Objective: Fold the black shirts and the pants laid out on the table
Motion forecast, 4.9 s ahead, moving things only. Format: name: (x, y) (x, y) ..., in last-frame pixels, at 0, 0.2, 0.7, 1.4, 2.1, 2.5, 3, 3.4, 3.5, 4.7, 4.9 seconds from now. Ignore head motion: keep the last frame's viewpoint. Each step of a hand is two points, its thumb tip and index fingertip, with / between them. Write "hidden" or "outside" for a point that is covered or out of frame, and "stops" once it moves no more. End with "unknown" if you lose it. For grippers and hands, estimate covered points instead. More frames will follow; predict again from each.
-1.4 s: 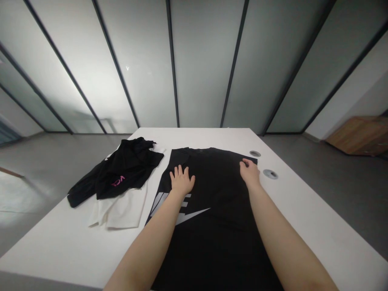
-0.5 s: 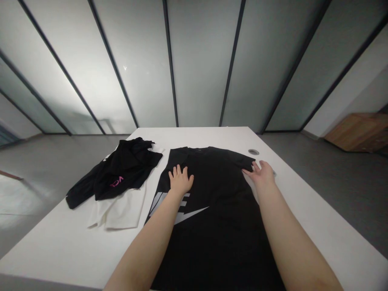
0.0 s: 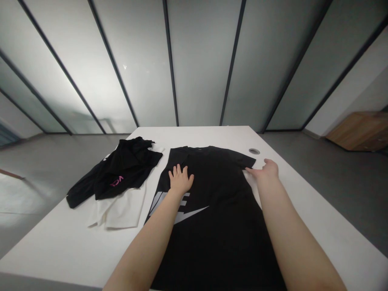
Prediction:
left hand: (192, 175)/(185, 167) (192, 175)/(185, 167) (192, 175)/(185, 167) (192, 175)/(185, 167) (191, 175)/(185, 167) (194, 171)/(195, 169) (157, 165)/(165, 161) (161, 164)/(167, 160) (161, 164)/(167, 160) (157, 164)/(166, 161) (175, 159)/(177, 161)
right hand: (259, 154)/(258, 152) (256, 153)/(248, 152) (256, 156)/(248, 152) (245, 159)/(244, 157) (216, 172)/(217, 168) (212, 156)/(212, 150) (211, 158)/(216, 152) (212, 153)/(217, 148) (210, 157)/(215, 151) (215, 178)/(221, 168) (214, 179)/(220, 169)

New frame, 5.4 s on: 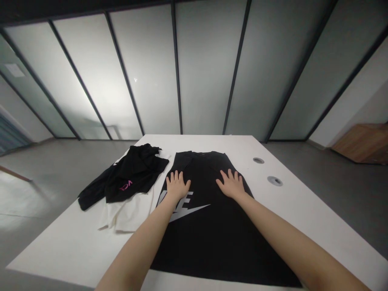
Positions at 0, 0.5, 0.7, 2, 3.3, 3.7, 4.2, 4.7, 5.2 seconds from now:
black Nike T-shirt: (205, 202) (205, 187) (206, 187) (205, 183) (203, 179) stops
left hand: (182, 172)/(182, 173) (184, 165)/(184, 166) (182, 165)/(180, 165) (196, 176)/(188, 170) (180, 191)/(176, 184) (190, 204)/(188, 206) (195, 203)/(198, 204) (193, 201)/(198, 199) (186, 190)/(183, 182)
right hand: (217, 179)/(222, 171) (214, 168)/(219, 162) (227, 161)/(227, 158) (214, 172)/(218, 165) (236, 195)/(238, 187) (224, 207)/(218, 206) (224, 206)/(221, 209) (232, 209)/(227, 207) (235, 212)/(229, 212)

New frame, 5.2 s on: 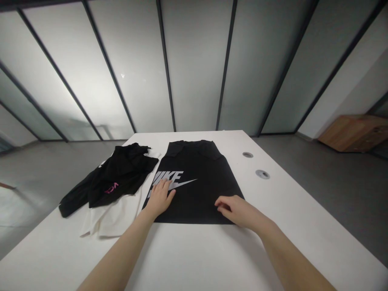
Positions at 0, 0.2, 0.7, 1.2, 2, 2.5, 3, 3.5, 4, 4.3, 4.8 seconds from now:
black Nike T-shirt: (192, 177) (192, 177) (193, 184) (198, 191) (201, 200) (198, 201) (192, 202) (187, 205) (186, 203) (184, 195) (181, 185)
left hand: (173, 190)/(171, 182) (172, 191)/(168, 182) (170, 189)/(166, 191) (170, 188)/(170, 183) (171, 192)/(171, 184) (168, 191)/(169, 186) (195, 181)/(195, 178) (196, 170)/(195, 169) (205, 173)/(200, 165) (204, 167)/(198, 160) (210, 170)/(203, 161)
right hand: (221, 209)/(216, 210) (218, 208)/(213, 204) (221, 205)/(219, 201) (222, 203)/(219, 195) (234, 194)/(237, 191) (241, 193)/(243, 190) (216, 203)/(208, 193) (220, 262)/(210, 255) (206, 223)/(200, 200) (202, 231)/(197, 205) (201, 240)/(196, 212)

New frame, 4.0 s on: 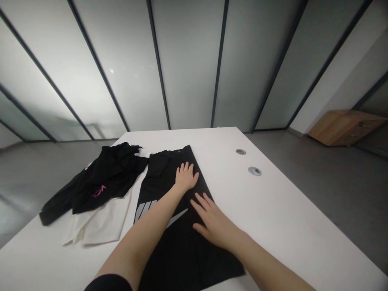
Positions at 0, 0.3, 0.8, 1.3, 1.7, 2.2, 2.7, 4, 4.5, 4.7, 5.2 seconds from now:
black Nike T-shirt: (177, 205) (174, 196) (171, 186) (170, 183) (177, 199) (178, 208) (174, 212) (190, 178) (192, 177) (195, 177) (200, 186)
left hand: (197, 172)/(192, 164) (196, 166)/(190, 159) (202, 169)/(195, 159) (198, 166)/(192, 158) (223, 204)/(222, 187) (227, 247)/(228, 216) (219, 248)/(221, 222) (189, 209)/(189, 196) (179, 195)/(178, 188) (179, 195)/(181, 190) (167, 187)/(170, 185)
right hand: (196, 225)/(190, 201) (192, 233)/(188, 207) (190, 243)/(187, 213) (194, 265)/(183, 266) (217, 188)/(210, 188) (226, 185)/(230, 176) (227, 182)/(227, 174) (226, 199)/(217, 195) (223, 193)/(223, 188) (226, 195)/(219, 184) (224, 189)/(227, 191)

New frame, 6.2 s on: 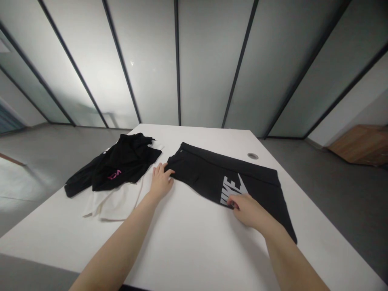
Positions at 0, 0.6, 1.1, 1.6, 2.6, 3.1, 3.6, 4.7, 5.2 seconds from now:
black Nike T-shirt: (224, 178) (221, 174) (209, 176) (210, 176) (211, 186) (211, 187) (210, 186) (209, 171) (209, 181)
left hand: (169, 179)/(174, 173) (173, 180)/(177, 182) (172, 191)/(171, 186) (164, 187)/(166, 185) (164, 175)/(162, 170) (159, 191)/(158, 191) (178, 205)/(173, 199) (175, 184)/(179, 185) (175, 196)/(175, 192)
right hand: (239, 209)/(227, 206) (236, 194)/(231, 196) (246, 195)/(238, 195) (257, 200)/(254, 201) (256, 191)/(254, 190) (261, 198)/(262, 201) (233, 207)/(235, 204) (237, 193)/(235, 191) (243, 192)/(250, 201)

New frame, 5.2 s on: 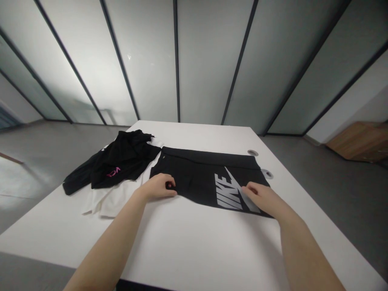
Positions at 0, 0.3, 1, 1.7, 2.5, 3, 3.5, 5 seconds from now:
left hand: (174, 193)/(174, 189) (175, 193)/(176, 183) (163, 180)/(170, 180) (156, 178)/(160, 176) (153, 165)/(153, 168) (159, 170)/(157, 172) (155, 172)/(158, 165) (177, 180)/(176, 170)
right hand: (242, 189)/(250, 197) (239, 210)/(237, 203) (257, 199)/(247, 192) (264, 190)/(256, 187) (265, 179)/(264, 178) (264, 187)/(262, 185) (263, 184)/(261, 178) (242, 183)/(245, 175)

